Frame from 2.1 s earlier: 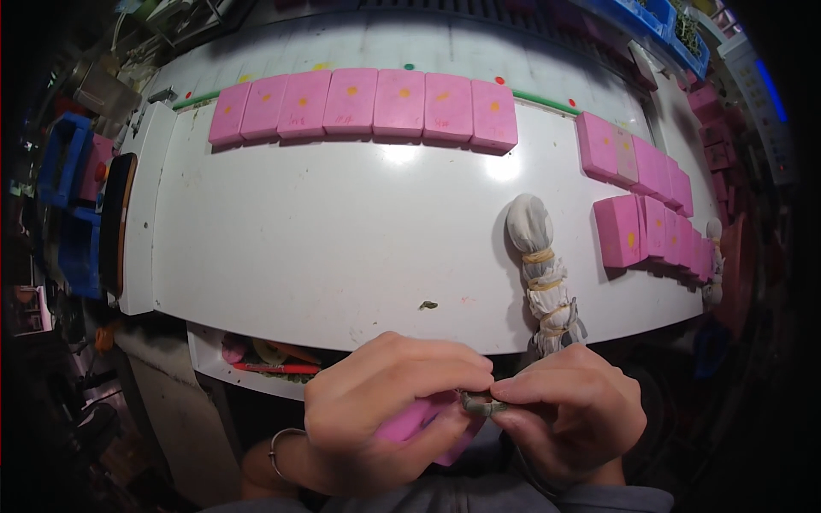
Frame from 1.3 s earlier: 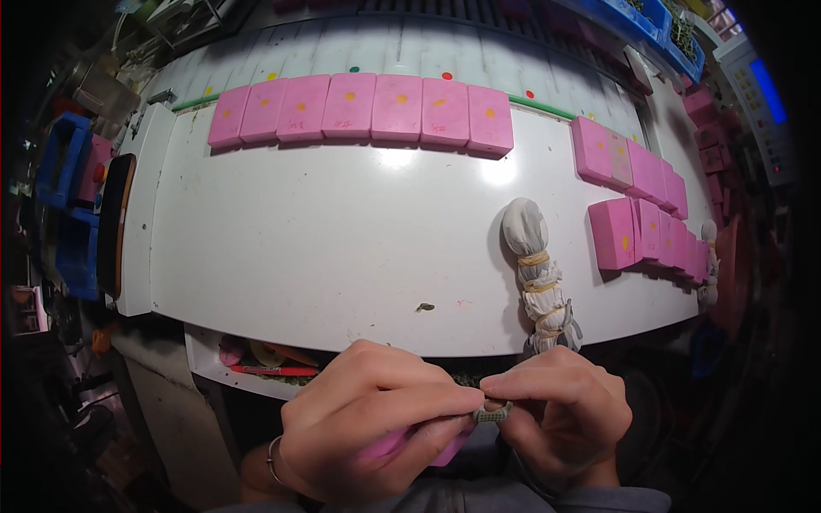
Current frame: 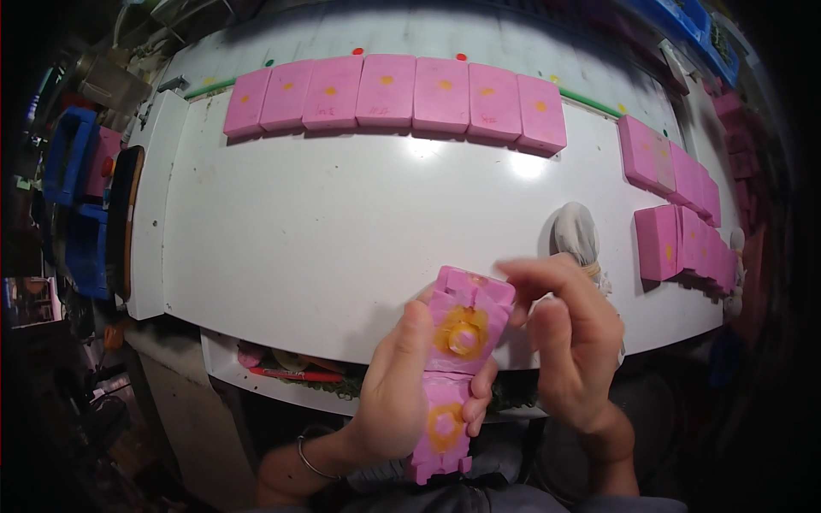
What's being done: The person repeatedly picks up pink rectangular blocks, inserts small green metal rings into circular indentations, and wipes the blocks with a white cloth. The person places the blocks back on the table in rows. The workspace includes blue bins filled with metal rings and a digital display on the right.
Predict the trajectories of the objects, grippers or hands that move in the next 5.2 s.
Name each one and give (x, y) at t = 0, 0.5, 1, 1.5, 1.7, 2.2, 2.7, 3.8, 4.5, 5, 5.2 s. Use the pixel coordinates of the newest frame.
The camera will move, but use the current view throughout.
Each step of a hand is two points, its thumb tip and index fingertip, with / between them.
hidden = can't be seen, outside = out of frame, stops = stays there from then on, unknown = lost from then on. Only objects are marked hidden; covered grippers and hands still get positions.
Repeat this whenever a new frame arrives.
pink rubber mold block: (452, 369) (428, 398) (436, 418) (464, 431) (458, 439) (458, 442) (401, 399) (437, 375) (404, 351) (402, 390) (417, 345)
tied white cloth bundle: (581, 256) (581, 256) (581, 256) (581, 256) (581, 256) (581, 256) (581, 256) (581, 256) (581, 256) (544, 294) (538, 301)
left hand: (413, 297)/(484, 301) (333, 321)/(449, 320) (353, 365)/(466, 331) (331, 401)/(436, 368) (329, 396)/(430, 372) (361, 392)/(496, 376) (307, 329)/(426, 273) (347, 279)/(409, 233) (252, 373)/(323, 222) (275, 362)/(320, 228) (341, 371)/(313, 210)
right hand: (518, 289)/(514, 271) (427, 292)/(383, 339) (489, 344)/(425, 379) (475, 472)/(454, 399) (467, 482)/(446, 410) (467, 490)/(452, 420) (474, 453)/(472, 321) (507, 436)/(500, 441) (599, 309)/(600, 249) (570, 350)/(540, 296) (567, 358)/(532, 296)

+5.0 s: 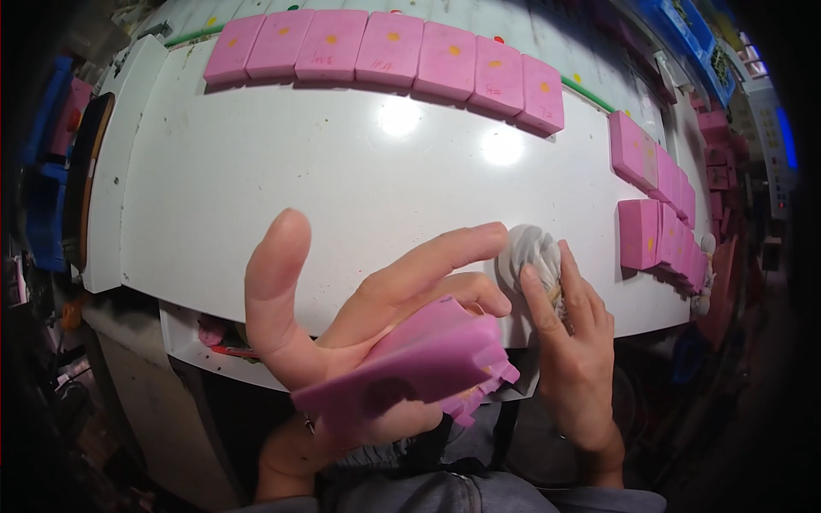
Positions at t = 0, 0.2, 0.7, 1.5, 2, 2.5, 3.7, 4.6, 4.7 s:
pink rubber mold block: (413, 369) (441, 314) (287, 269) (451, 404) (517, 394) (496, 369) (525, 365) (531, 350) (532, 350)
small green ring: (394, 324) (394, 324) (394, 324) (512, 379) (548, 373) (574, 319) (548, 335) (544, 337) (539, 343)
tied white cloth bundle: (536, 272) (530, 279) (539, 257) (573, 253) stops
left hand: (262, 339)/(312, 179) (357, 348)/(313, 153) (195, 225)/(281, 197) (420, 328)/(456, 278) (512, 355)/(498, 270) (485, 289)/(513, 290) (505, 290)/(510, 250) (518, 304)/(514, 256) (519, 308)/(512, 259)
right hand: (554, 331)/(530, 273) (551, 339)/(523, 273) (538, 299)/(533, 246) (530, 373)/(520, 341) (547, 376)/(568, 364) (569, 308)/(559, 288) (541, 343)/(556, 293) (522, 352)/(551, 320) (522, 360)/(546, 331)

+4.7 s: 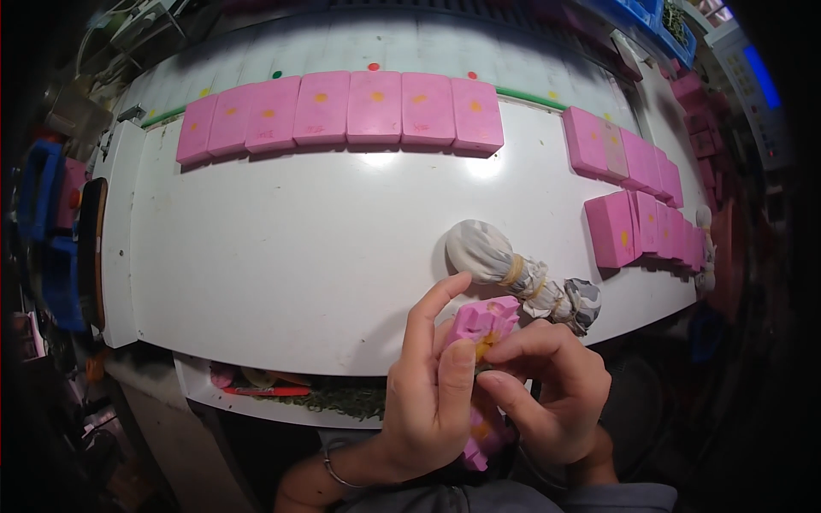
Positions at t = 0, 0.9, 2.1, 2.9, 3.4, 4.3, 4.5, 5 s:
pink rubber mold block: (482, 372) (459, 369) (466, 401) (463, 406) (454, 413) (448, 410) (444, 392) (408, 362)
small green ring: (482, 366) (454, 392) (489, 379) (522, 371) (536, 378) (528, 375) (501, 334) (452, 293)
left hand: (454, 336)/(462, 286) (414, 324)/(434, 278) (441, 332)/(490, 379) (422, 327)/(495, 354) (406, 346)/(480, 353) (391, 340)/(475, 357) (390, 312)/(471, 361) (341, 291)/(439, 320)
right hand: (482, 380)/(498, 352) (462, 400)/(481, 385) (515, 375)/(522, 351) (543, 340)/(520, 344) (547, 355)/(521, 351) (541, 360)/(512, 368) (527, 320)/(506, 325) (417, 440)/(413, 428)

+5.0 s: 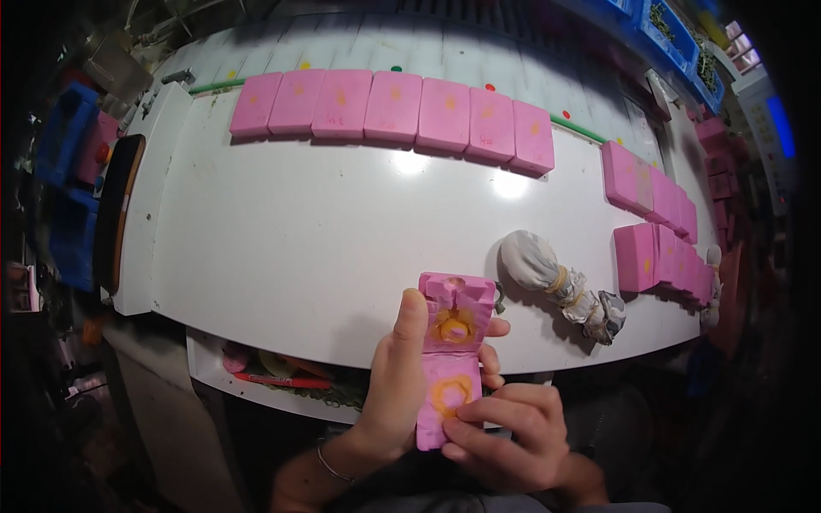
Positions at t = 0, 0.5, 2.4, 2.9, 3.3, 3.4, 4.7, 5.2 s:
pink rubber mold block: (453, 359) (473, 405) (465, 343) (456, 335) (457, 348) (458, 350) (466, 373) (465, 364)
tied white cloth bundle: (558, 282) (558, 282) (506, 303) (545, 289) (530, 306) (588, 298) (537, 332) (566, 292)
left hand: (399, 283)/(483, 322) (447, 363)/(480, 280) (447, 261)/(481, 249) (432, 262)/(483, 266) (442, 263)/(495, 273) (441, 266)/(496, 278) (453, 266)/(485, 279) (428, 275)/(471, 289)
right hand: (448, 438)/(451, 424) (509, 315)/(468, 331) (527, 371)/(509, 293) (538, 368)/(530, 288) (555, 366)/(534, 290) (582, 361)/(586, 288) (512, 366)/(494, 333) (565, 336)/(552, 298)

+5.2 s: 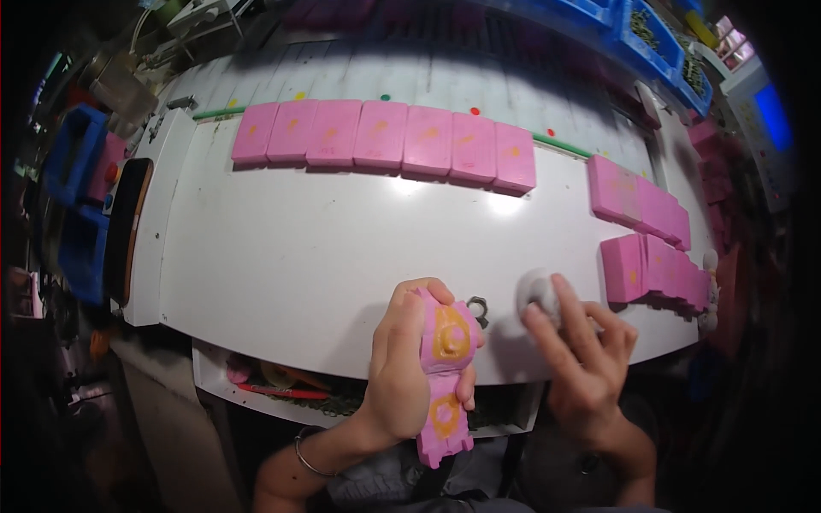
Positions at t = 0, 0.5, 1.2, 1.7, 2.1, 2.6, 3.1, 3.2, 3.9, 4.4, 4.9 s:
pink rubber mold block: (446, 374) (452, 366) (468, 386) (497, 342) (473, 338) (501, 392) (454, 363) (455, 357) (475, 364) (453, 378) (463, 321)
tied white cloth bundle: (545, 305) (546, 331) (495, 336) (579, 328) (579, 328) (579, 328) (535, 311) (563, 320) (512, 323) (520, 327) (506, 331)
left hand: (410, 293)/(453, 305) (415, 296)/(454, 302) (446, 305)/(479, 301) (514, 361)/(491, 276) (441, 272)/(497, 310) (486, 429)/(498, 315) (433, 359)/(456, 302) (443, 359)/(454, 299) (468, 329)/(471, 285) (444, 314)/(485, 309) (463, 331)/(456, 270)
right hand: (548, 348)/(532, 311) (580, 376)/(568, 310) (535, 373)/(502, 311) (522, 368)/(524, 311) (476, 429)/(455, 414) (490, 321)/(464, 364) (549, 353)/(546, 295) (544, 359)/(546, 311) (515, 384)/(505, 320) (520, 367)/(500, 324) (511, 379)/(503, 324)

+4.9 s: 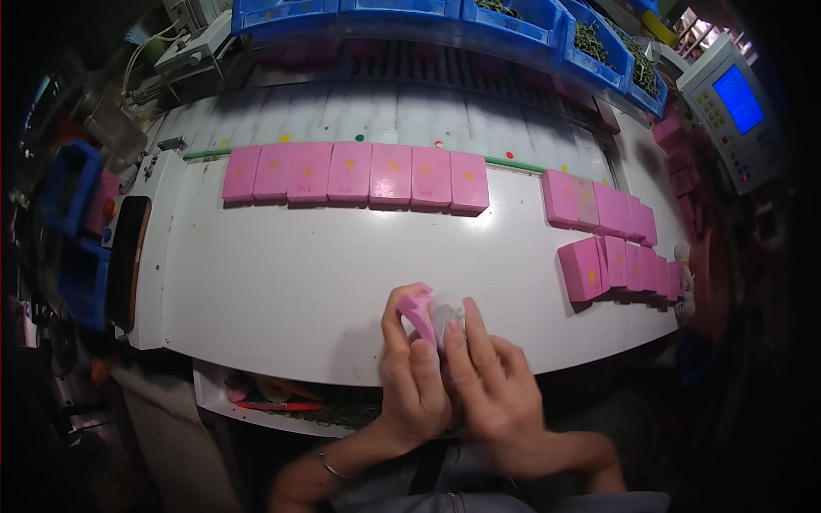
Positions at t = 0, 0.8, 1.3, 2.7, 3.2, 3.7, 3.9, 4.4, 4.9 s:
pink rubber mold block: (421, 327) (408, 348) (410, 346) (406, 328) (404, 327) (401, 329) (409, 338) (423, 350) (456, 370)
tied white cloth bundle: (449, 330) (457, 322) (432, 346) (486, 312) (471, 321) (450, 304) (430, 324) (438, 317) (496, 325)
left hand: (420, 335)/(412, 285) (379, 318)/(395, 287) (385, 323)/(393, 280) (347, 321)/(417, 297) (364, 305)/(408, 276) (363, 290)/(402, 267) (376, 297)/(406, 272) (411, 305)/(422, 275) (410, 373)/(461, 323)
right hand: (472, 375)/(454, 327) (483, 370)/(461, 319) (459, 384)/(429, 351) (520, 361)/(494, 310) (518, 363)/(487, 320) (483, 359)/(459, 306) (470, 374)/(437, 318) (485, 371)/(448, 305) (480, 388)/(495, 370)

